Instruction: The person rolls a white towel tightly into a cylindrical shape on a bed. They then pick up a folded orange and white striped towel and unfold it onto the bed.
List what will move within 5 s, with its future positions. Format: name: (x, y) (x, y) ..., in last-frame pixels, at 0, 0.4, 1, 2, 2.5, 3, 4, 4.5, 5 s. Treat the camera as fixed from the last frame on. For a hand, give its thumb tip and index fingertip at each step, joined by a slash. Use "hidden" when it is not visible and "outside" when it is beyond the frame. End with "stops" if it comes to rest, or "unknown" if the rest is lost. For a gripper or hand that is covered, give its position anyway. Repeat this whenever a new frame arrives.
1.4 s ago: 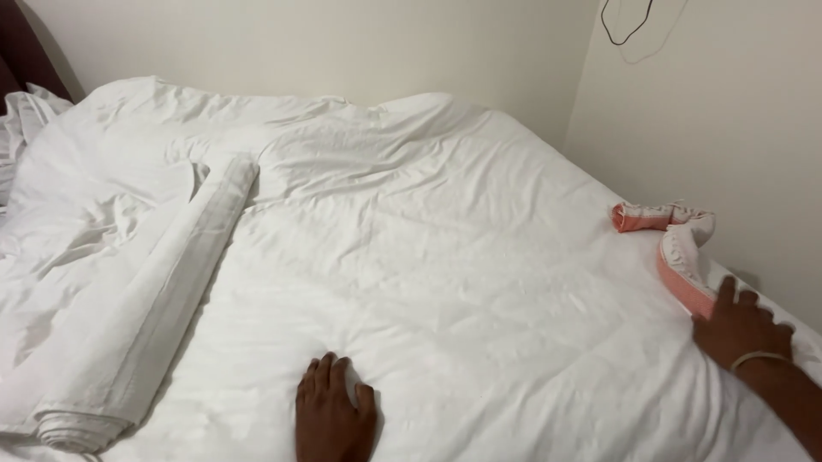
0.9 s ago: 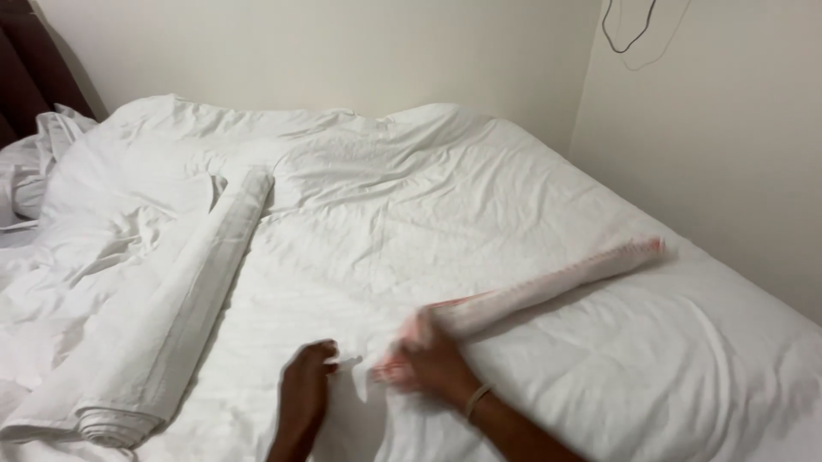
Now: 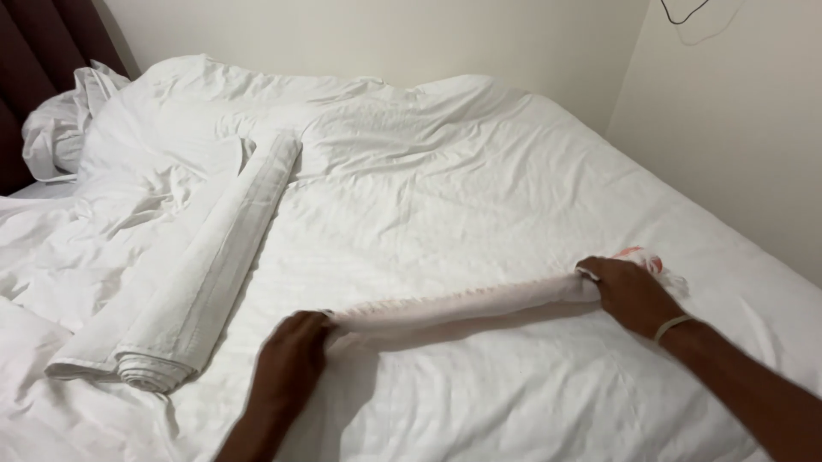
orange and white striped towel: (482, 303) (472, 345) (468, 346) (434, 70) (432, 264) (436, 278) (436, 258) (434, 257) (430, 246)
left hand: (326, 339)/(330, 321) (299, 358)/(318, 348) (273, 390)/(284, 338) (182, 160)/(216, 130) (202, 432)/(245, 390) outside/(257, 440) (235, 363)/(234, 379) (239, 371)/(228, 383) outside/(361, 419)
right hand: (609, 283)/(586, 274) (587, 314)/(575, 307) (640, 349)/(612, 306) (677, 127)/(668, 108) unknown

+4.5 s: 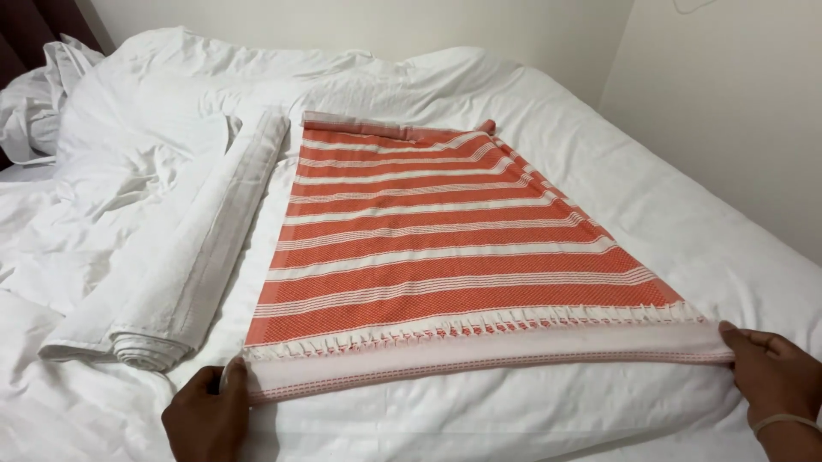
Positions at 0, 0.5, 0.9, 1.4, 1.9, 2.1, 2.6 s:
orange and white striped towel: (433, 237) (429, 226) (418, 234) (434, 236) (434, 238) (443, 247) (441, 252)
left hand: (236, 359)/(226, 371) (398, 444)/(364, 403) (408, 390)/(373, 342) (391, 392)/(361, 345) (279, 407)/(288, 359) (265, 417)/(276, 370) (257, 428)/(271, 380)
right hand: (724, 326)/(736, 338) (434, 379)/(432, 328) (495, 376)/(496, 330) (607, 346)/(613, 310) (651, 365)/(641, 327) (690, 371)/(669, 339) (697, 363)/(683, 339)

